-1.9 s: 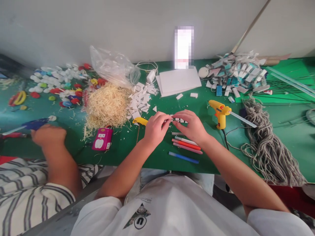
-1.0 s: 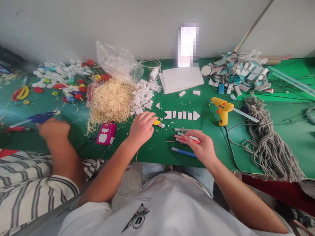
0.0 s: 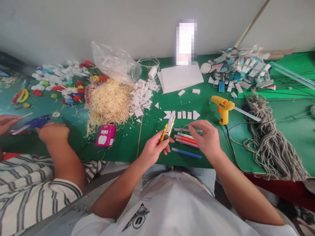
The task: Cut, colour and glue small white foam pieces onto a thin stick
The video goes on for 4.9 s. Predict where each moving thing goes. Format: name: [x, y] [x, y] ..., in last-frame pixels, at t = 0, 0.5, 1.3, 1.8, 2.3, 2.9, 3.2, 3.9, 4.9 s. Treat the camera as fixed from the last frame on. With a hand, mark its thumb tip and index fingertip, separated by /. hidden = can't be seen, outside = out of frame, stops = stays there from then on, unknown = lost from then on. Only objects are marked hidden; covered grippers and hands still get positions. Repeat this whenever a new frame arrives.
yellow utility knife: [168, 128] [173, 141] [172, 141] [173, 141] [173, 144] [175, 140] [173, 140] [172, 134] [153, 109]
thin grey string: [183, 128] [185, 124] [186, 126] [188, 128] [188, 129] [188, 125] [186, 128] [182, 134] [200, 126]
left hand: [171, 140]/[171, 136] [173, 149]/[174, 145] [171, 147]/[173, 141] [172, 148]/[173, 143] [174, 151]/[176, 145] [173, 150]/[175, 146] [174, 152]/[174, 146] [169, 138]/[164, 137] [156, 113]/[153, 118]
right hand: [191, 127]/[187, 130] [191, 122]/[187, 124] [188, 127]/[186, 121] [189, 127]/[186, 124] [189, 127]/[186, 123] [187, 127]/[186, 124] [184, 127]/[184, 130] [184, 129]/[186, 137] [199, 123]/[201, 133]

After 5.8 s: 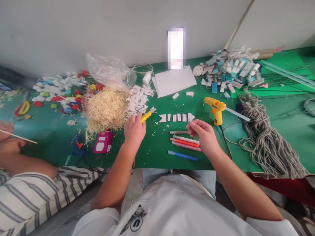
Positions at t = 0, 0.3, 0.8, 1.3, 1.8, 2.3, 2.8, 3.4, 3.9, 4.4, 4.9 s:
thin grey string: [191, 130] [184, 126] [180, 115] [163, 123] [190, 113] [181, 115] [180, 116] stops
left hand: [142, 121]/[142, 114] [172, 118]/[171, 118] [178, 112]/[174, 116] [141, 129]/[137, 130] [169, 115]/[170, 109] [175, 117]/[175, 119] [173, 118]/[174, 119] [174, 119]/[175, 119] [173, 118]/[174, 119] [174, 116]/[175, 117] [171, 117]/[172, 118]
right hand: [188, 122]/[188, 130] [182, 118]/[182, 126] [181, 113]/[183, 119] [199, 105]/[198, 110] [192, 112]/[191, 113] [187, 113]/[189, 115] [187, 115]/[185, 116] [188, 117]/[184, 119] stops

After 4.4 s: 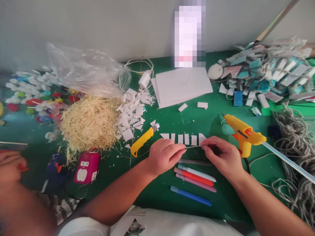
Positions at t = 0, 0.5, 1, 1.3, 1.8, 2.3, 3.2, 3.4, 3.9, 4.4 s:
thin grey string: [193, 146] [189, 146] [189, 145] [190, 143] [187, 140] [186, 139] [185, 141] [182, 140] [184, 141] [186, 142]
left hand: [183, 147]/[184, 148] [179, 147]/[180, 148] [178, 146]/[180, 147] [176, 146]/[180, 148] [169, 138]/[172, 141] [171, 138]/[172, 139] [169, 139]/[170, 136] [156, 134]/[162, 131] [163, 139]/[170, 137] [172, 143]/[177, 134]
right hand: [204, 145]/[201, 147] [201, 146]/[199, 147] [201, 143]/[199, 144] [203, 142]/[200, 143] [204, 142]/[202, 144] [203, 141]/[199, 143] [204, 142]/[198, 141] stops

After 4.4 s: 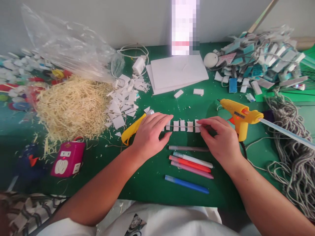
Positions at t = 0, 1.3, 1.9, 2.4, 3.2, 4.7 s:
yellow hot glue gun: [241, 115] [241, 115] [241, 116] [247, 116] [254, 118] [260, 117]
left hand: [167, 128]/[173, 118] [196, 124]/[195, 126] [194, 124]/[195, 126] [196, 124]/[198, 127] [198, 127]/[200, 129] [195, 123]/[195, 126]
right hand: [202, 126]/[196, 125] [229, 186]/[227, 193] [227, 125]/[234, 125] [231, 122]/[238, 121] [236, 122]/[239, 118] [242, 117]/[239, 122]

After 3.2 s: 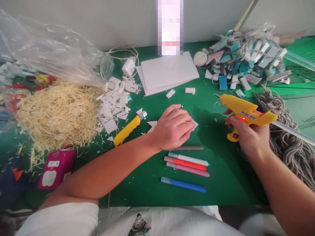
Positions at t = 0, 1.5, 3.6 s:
yellow hot glue gun: [245, 113] [250, 112] [230, 137]
left hand: [191, 125]/[193, 128] [188, 122]/[188, 125] [184, 118]/[184, 123]
right hand: [228, 118]/[230, 114] [233, 113]/[231, 118] [217, 141]/[224, 150]

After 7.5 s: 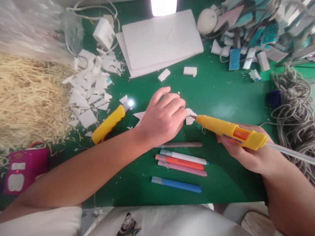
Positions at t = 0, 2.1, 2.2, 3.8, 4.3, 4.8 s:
thin grey string: [188, 117] hidden hidden [177, 117] stops
yellow hot glue gun: [233, 132] hidden [240, 132] [222, 137] [220, 136] [219, 135]
left hand: [182, 112]/[182, 117] [191, 121]/[202, 105] [191, 121]/[202, 105] [168, 114]/[171, 117] [171, 113]/[171, 119] [170, 115]/[171, 120]

